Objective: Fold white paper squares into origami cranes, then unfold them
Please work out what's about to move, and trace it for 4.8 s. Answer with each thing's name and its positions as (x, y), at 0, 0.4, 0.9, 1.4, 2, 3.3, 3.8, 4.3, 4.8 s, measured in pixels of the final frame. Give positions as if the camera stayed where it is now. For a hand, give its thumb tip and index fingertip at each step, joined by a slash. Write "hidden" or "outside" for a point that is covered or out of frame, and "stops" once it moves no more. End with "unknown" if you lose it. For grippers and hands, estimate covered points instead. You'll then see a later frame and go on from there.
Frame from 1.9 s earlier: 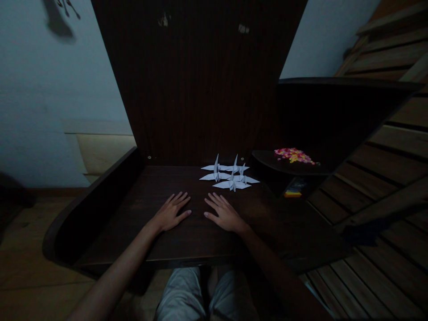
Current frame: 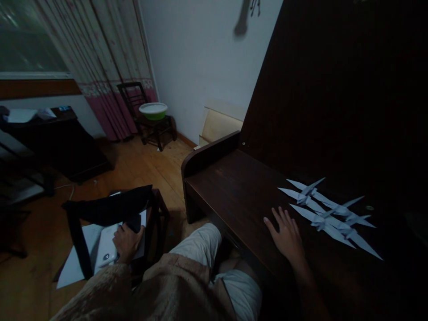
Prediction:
left hand: (141, 225)/(125, 227) (140, 223)/(123, 224) (139, 222)/(121, 221) (124, 201)/(124, 207) (131, 204)/(129, 210) (206, 170)/(202, 179) (254, 177)/(251, 182) (265, 182)/(274, 173) (266, 182)/(274, 172)
right hand: (266, 220)/(273, 210) (266, 220)/(273, 210) (267, 220)/(273, 210) (267, 221)/(273, 210) (267, 220)/(273, 210) (265, 218)/(271, 209) (264, 217)/(270, 207) (279, 220)/(278, 212) (317, 225)/(318, 214)

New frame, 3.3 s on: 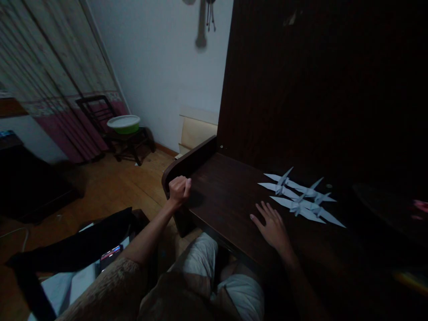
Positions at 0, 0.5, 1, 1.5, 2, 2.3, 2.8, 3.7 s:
white paper origami crane: (298, 207) (298, 207) (298, 207) (296, 205) (289, 202) (271, 191) (253, 184) (254, 181)
left hand: (189, 180)/(187, 190) (235, 179)/(234, 184) (246, 181)/(252, 172) (247, 180)/(252, 171) (251, 185)/(256, 178) (255, 178)/(256, 175) (256, 182)/(255, 180) (250, 175)/(254, 175)
right hand: (252, 216)/(256, 205) (252, 215)/(255, 204) (264, 215)/(263, 207) (295, 211)/(294, 201) (304, 211)/(300, 206) (286, 197)/(279, 192) (263, 193)/(258, 189) (265, 193)/(267, 192)

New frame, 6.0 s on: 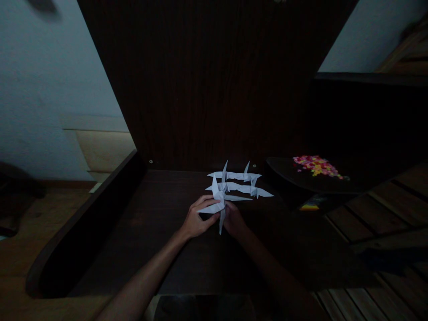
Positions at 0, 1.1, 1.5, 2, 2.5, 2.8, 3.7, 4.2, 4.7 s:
white paper origami crane: (220, 202) (210, 198) (207, 186) (196, 183) (177, 178) stops
left hand: (219, 218)/(222, 203) (206, 202)/(207, 201) (182, 190)/(205, 194) (192, 190)/(192, 187) (174, 181)/(176, 179) (172, 181)/(166, 175) (166, 179)/(165, 173) (166, 179)/(167, 176) (171, 181)/(170, 177)
right hand: (221, 200)/(218, 201) (209, 204)/(215, 198) (208, 191)/(212, 186) (196, 187)/(198, 180) (180, 177)/(180, 174) (181, 173)/(177, 175) (182, 176)/(182, 173) (186, 175)/(185, 175) (186, 172)/(184, 177)

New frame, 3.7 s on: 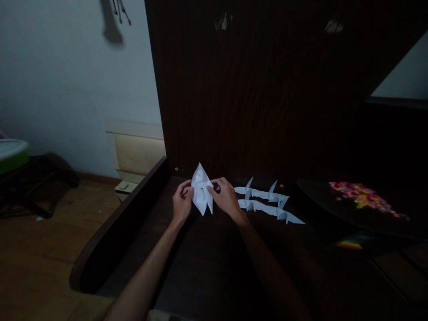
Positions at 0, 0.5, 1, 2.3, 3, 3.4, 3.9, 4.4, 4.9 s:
white paper origami crane: (201, 189) (203, 188) (204, 189) (205, 192) (218, 189) (215, 186) (208, 184) (200, 181) (204, 184)
left hand: (194, 189)/(192, 183) (194, 189)/(194, 186) (198, 192)/(196, 187) (200, 194)/(201, 194) (205, 196)/(205, 201) (208, 203)/(205, 204) (209, 200)/(203, 193) (199, 195)/(194, 184) (199, 192)/(198, 189)
right hand: (209, 188)/(209, 185) (212, 187)/(212, 187) (214, 185)/(211, 189) (213, 186)/(211, 189) (235, 180)/(233, 185) (231, 179)/(229, 186) (223, 179)/(221, 187) (204, 186)/(209, 180) (210, 185)/(214, 175)

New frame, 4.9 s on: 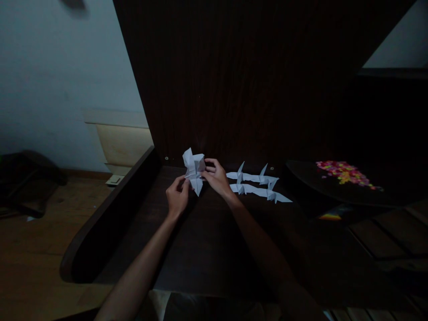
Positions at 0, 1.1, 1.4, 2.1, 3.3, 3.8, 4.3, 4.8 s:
white paper origami crane: (194, 171) (195, 173) (193, 172) (191, 180) (198, 180) (185, 190) (164, 188) (170, 186)
left hand: (189, 180)/(188, 177) (189, 180)/(186, 177) (188, 180)/(184, 176) (187, 182)/(185, 180) (184, 188)/(186, 187) (163, 193)/(171, 189) (190, 207)/(188, 195) (187, 190)/(180, 179)
right hand: (200, 172)/(204, 162) (204, 170)/(203, 167) (197, 176)/(193, 175) (197, 179)/(190, 178) (214, 184)/(214, 177) (210, 195)/(209, 192) (219, 215)/(218, 207) (239, 224)/(242, 219)

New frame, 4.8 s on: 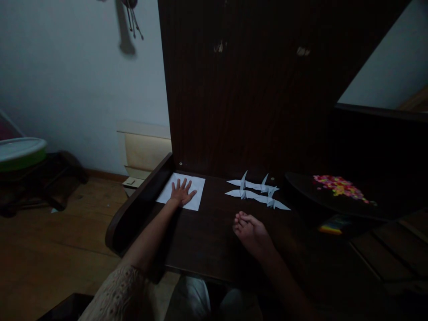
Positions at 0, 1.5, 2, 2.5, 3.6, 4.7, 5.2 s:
white paper origami crane: (243, 193) (243, 193) (243, 193) (244, 194) (231, 196) (236, 196) (239, 201)
left hand: (197, 191)/(192, 182) (199, 189)/(193, 178) (197, 189)/(192, 181) (209, 185)/(213, 176) (230, 193)/(225, 185) (229, 199)/(229, 195) (231, 197)/(229, 199)
right hand: (241, 219)/(243, 215) (256, 193)/(261, 197) (250, 193)/(253, 199) (244, 195)/(246, 198) (238, 199)/(237, 204) (240, 195)/(242, 198) (240, 195)/(242, 198)

